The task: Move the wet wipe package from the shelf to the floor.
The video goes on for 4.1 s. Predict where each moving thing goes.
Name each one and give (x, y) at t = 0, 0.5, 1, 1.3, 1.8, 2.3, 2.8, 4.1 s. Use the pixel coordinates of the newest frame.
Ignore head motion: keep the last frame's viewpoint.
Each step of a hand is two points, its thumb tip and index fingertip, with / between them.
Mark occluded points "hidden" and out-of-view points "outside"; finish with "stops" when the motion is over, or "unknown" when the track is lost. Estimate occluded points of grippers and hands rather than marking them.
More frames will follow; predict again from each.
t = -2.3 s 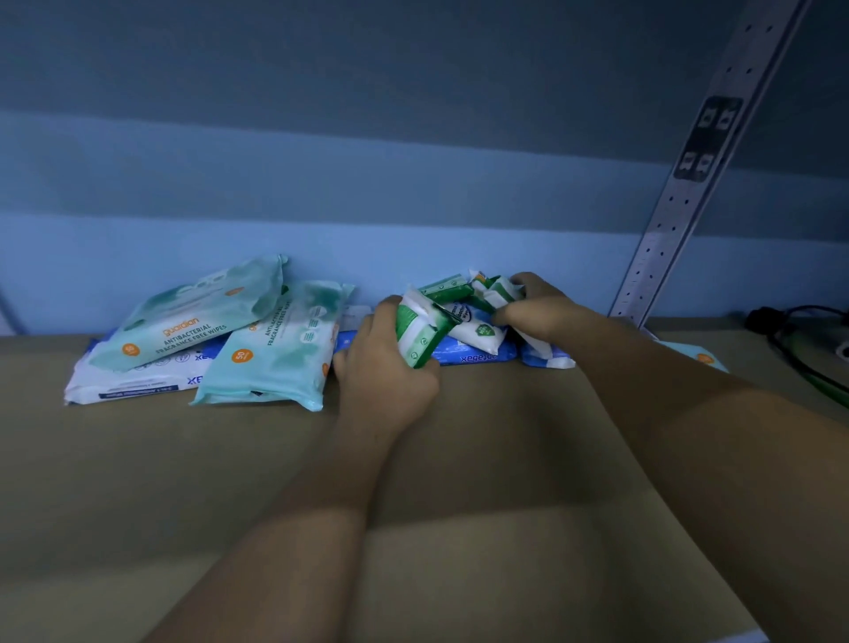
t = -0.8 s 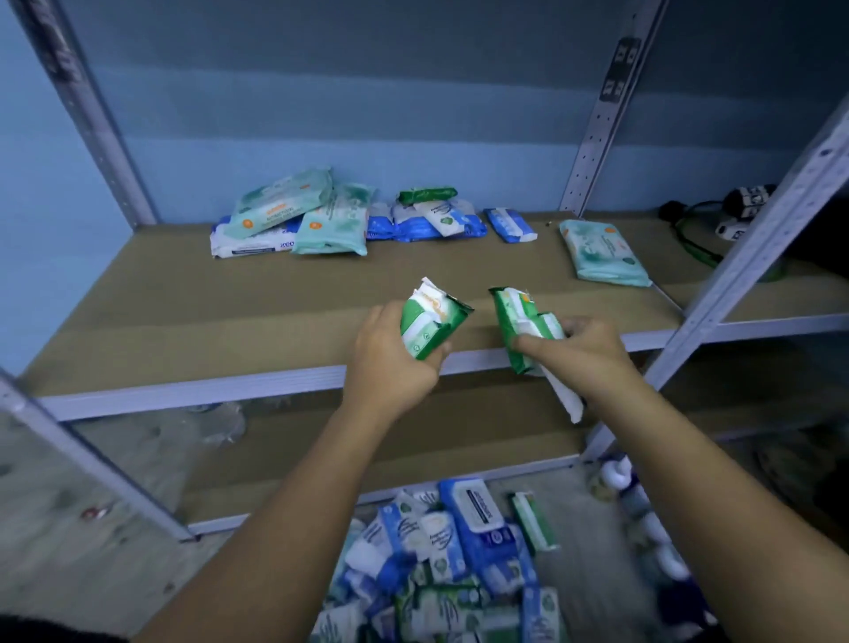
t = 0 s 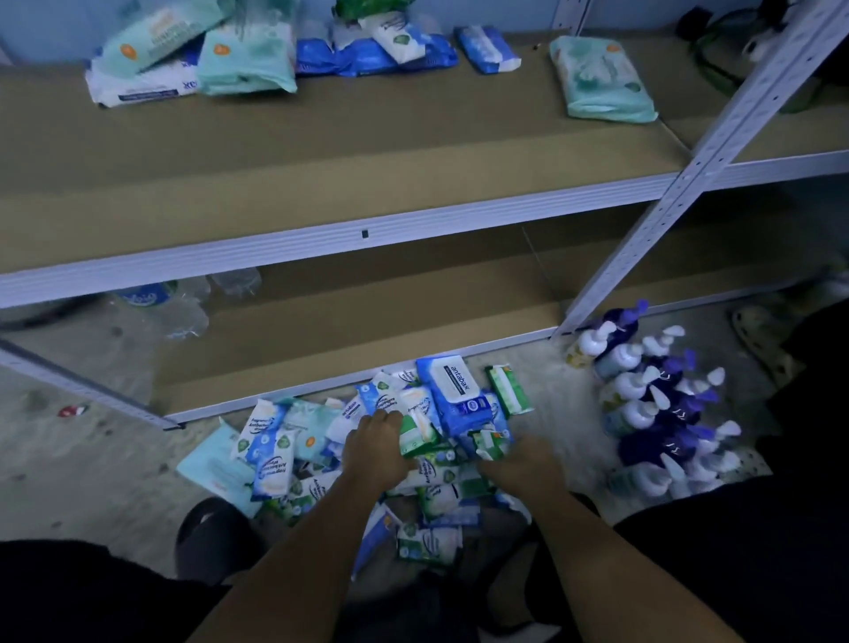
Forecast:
small white and blue wipe pack: (395, 36) (395, 36) (395, 36) (395, 36) (395, 36) (395, 36) (392, 27) (439, 79)
left hand: (423, 460)/(398, 415) (422, 447)/(394, 418) (384, 493)/(368, 436) (371, 492)/(359, 442) (350, 388)/(350, 375) (247, 154)/(258, 126) (285, 56)/(298, 36) (371, 48)/(355, 25)
right hand: (473, 461)/(495, 464) (483, 445)/(497, 457) (458, 460)/(492, 437) (465, 467)/(486, 432) (438, 376)/(440, 354) (403, 121)/(377, 108) (390, 35)/(396, 19) (432, 95)/(462, 91)

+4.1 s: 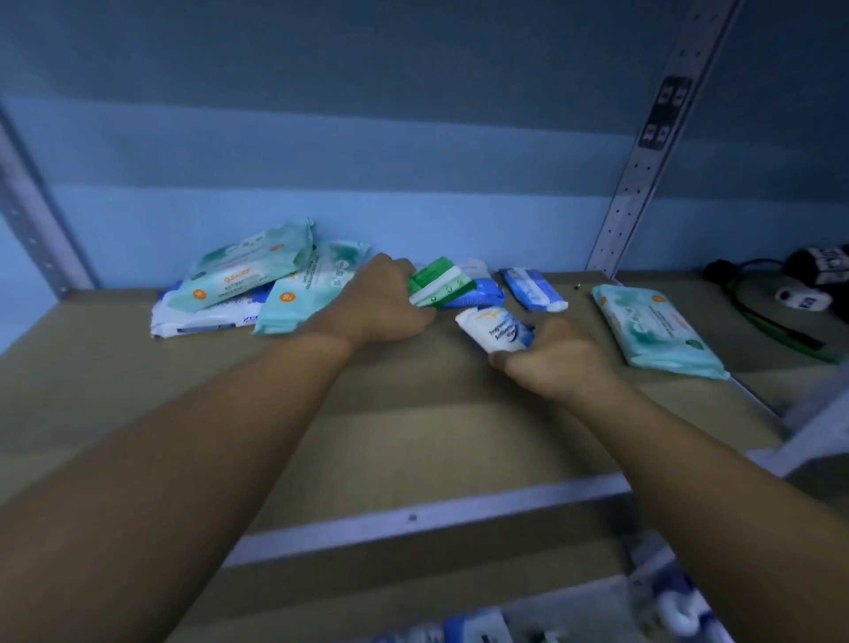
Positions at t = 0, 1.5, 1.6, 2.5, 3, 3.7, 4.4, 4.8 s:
small green wipe pack: (439, 282) outside outside outside outside outside outside hidden
small white and blue wipe pack: (495, 330) outside outside outside outside outside outside hidden
large mint wipe pack: (245, 266) (245, 266) (245, 266) (245, 266) (267, 253) (230, 320) outside outside
large mint wipe pack: (308, 289) (308, 289) (308, 289) (308, 289) (326, 291) (373, 331) outside outside
left hand: (432, 308)/(417, 284) outside outside (165, 363)/(200, 307) (252, 290)/(247, 219) (263, 345)/(217, 295) outside/(356, 531) outside
right hand: (491, 353)/(518, 342) outside outside (301, 385)/(311, 315) (299, 308)/(338, 300) (334, 359)/(413, 322) outside outside

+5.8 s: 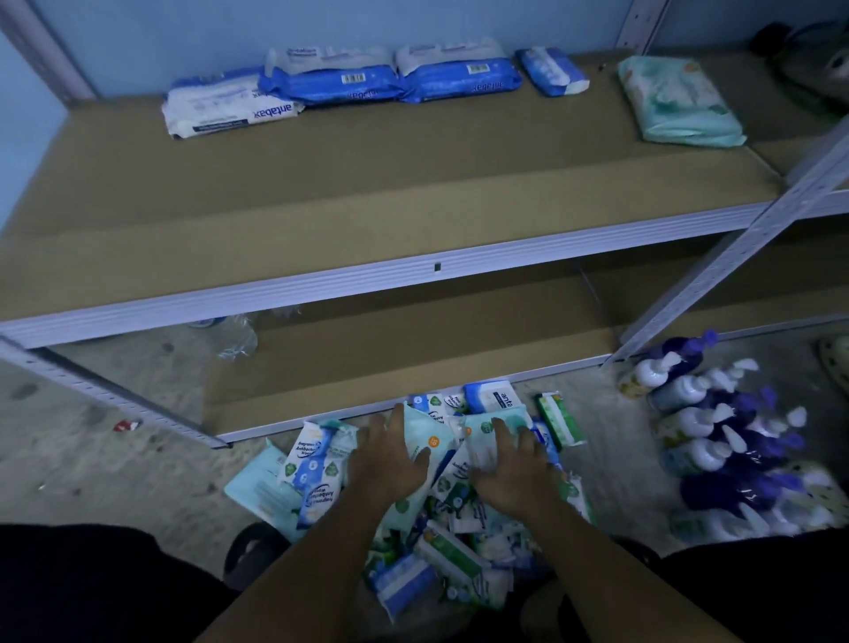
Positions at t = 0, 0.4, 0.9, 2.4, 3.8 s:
large mint wipe pack: (418, 457) (399, 463) (399, 463) (399, 463) hidden
large mint wipe pack: (499, 444) (496, 461) (496, 461) (496, 461) hidden
large blue Antabax wipe pack: (228, 105) (228, 105) (228, 105) (285, 218) (433, 453)
large blue Antabax wipe pack: (332, 76) (332, 76) (332, 76) (389, 211) (512, 474)
left hand: (430, 445)/(398, 401) (417, 354)/(410, 318) (273, 165)/(271, 139) (299, 248)/(281, 185) (444, 458)/(417, 415)
right hand: (468, 466)/(498, 416) (451, 328)/(439, 309) (396, 162)/(372, 146) (387, 252)/(397, 183) (490, 472)/(522, 427)

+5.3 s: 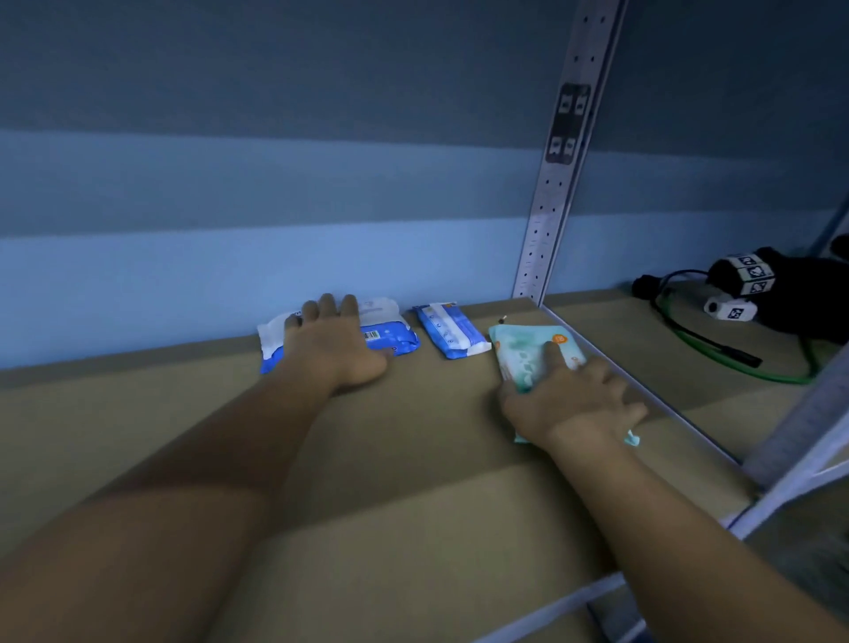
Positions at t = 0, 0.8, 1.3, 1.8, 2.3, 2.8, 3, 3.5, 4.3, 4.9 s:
large blue Antabax wipe pack: (341, 335) (315, 535) outside outside outside outside outside stops
large mint wipe pack: (554, 374) (606, 566) outside outside outside outside hidden hidden hidden hidden
small blue wipe pack: (451, 330) (451, 330) (451, 330) (451, 330) (451, 330) (451, 330) (451, 330) (451, 330) (432, 324) (397, 485)
left hand: (390, 348)/(352, 301) (387, 533)/(312, 472) outside outside outside outside outside (247, 555)/(263, 471) (299, 437)/(301, 388) (286, 458)/(287, 404)
right hand: (509, 381)/(554, 346) (530, 563)/(590, 465) outside outside outside outside outside (487, 550)/(474, 522) (409, 340)/(449, 326) (399, 531)/(432, 514)

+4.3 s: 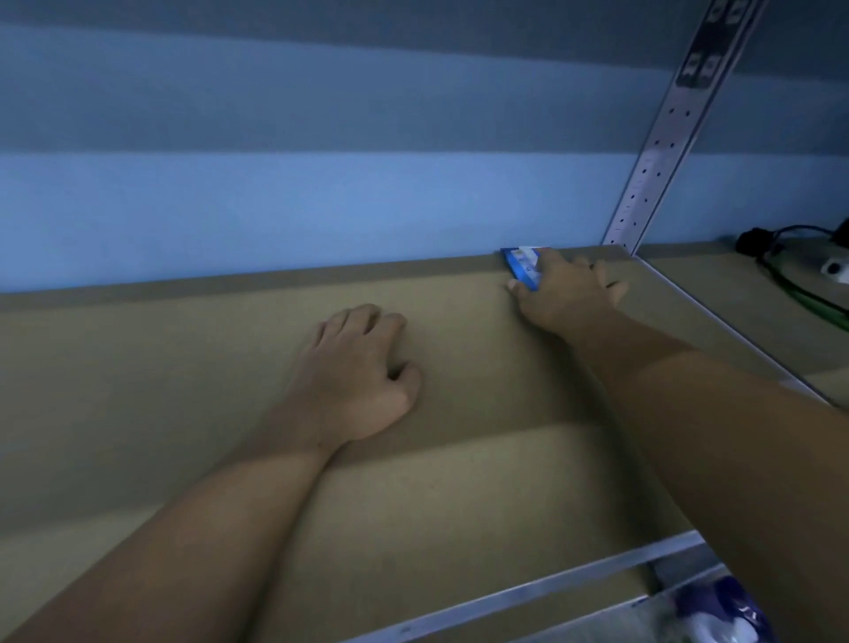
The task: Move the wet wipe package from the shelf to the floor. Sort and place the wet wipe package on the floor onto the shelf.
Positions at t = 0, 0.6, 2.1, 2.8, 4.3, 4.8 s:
small blue wipe pack: (525, 266) (514, 416) outside outside stops
left hand: (411, 366)/(402, 321) (406, 384)/(395, 335) outside outside outside outside
right hand: (505, 281)/(540, 270) (524, 460)/(551, 449) outside outside outside outside

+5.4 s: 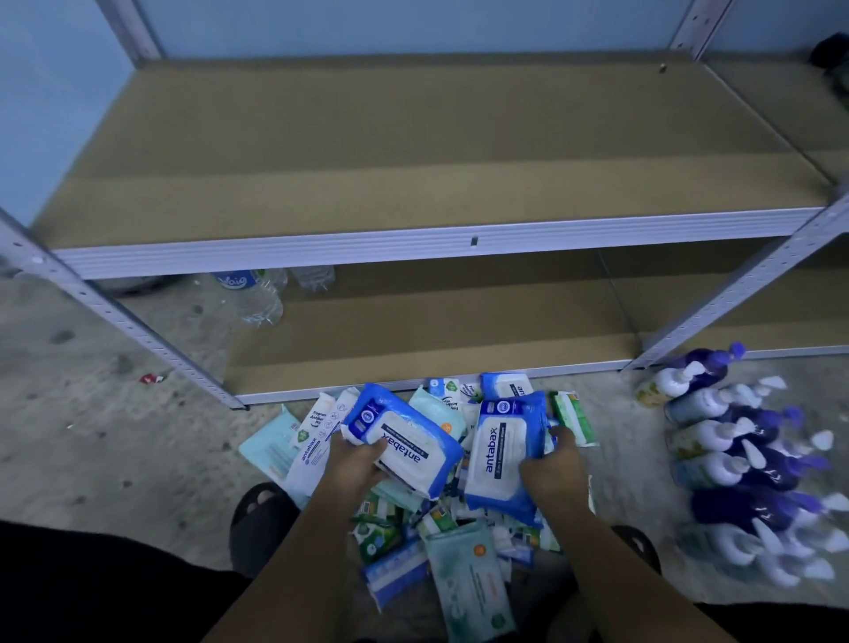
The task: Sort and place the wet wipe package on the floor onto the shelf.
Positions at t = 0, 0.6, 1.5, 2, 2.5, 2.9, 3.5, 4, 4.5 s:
large mint wipe pack: (427, 427) (427, 427) (427, 427) (427, 427) (427, 427) (427, 427) (427, 427) (403, 459) (494, 428)
large blue Antabax wipe pack: (402, 440) (411, 442) (325, 353) (316, 344) (319, 313) stops
large blue Antabax wipe pack: (505, 455) (470, 462) (420, 343) (406, 340) (400, 305) stops
large blue Antabax wipe pack: (322, 451) (322, 451) (322, 451) (322, 451) (322, 451) (322, 451) (322, 451) (340, 425) (391, 446)
left hand: (386, 440)/(375, 427) (443, 482)/(383, 415) (330, 374)/(331, 330) (337, 367)/(330, 349) (336, 337)/(334, 311) (350, 352)/(328, 348) (363, 451)/(324, 414) (365, 439)/(319, 411) (389, 457)/(403, 432)
right hand: (527, 467)/(545, 436) (507, 483)/(460, 410) (421, 367)/(426, 325) (402, 360)/(396, 349) (395, 336)/(384, 307) (405, 340)/(404, 312) (428, 484)/(391, 417) (431, 472)/(394, 410) (470, 396)/(490, 422)

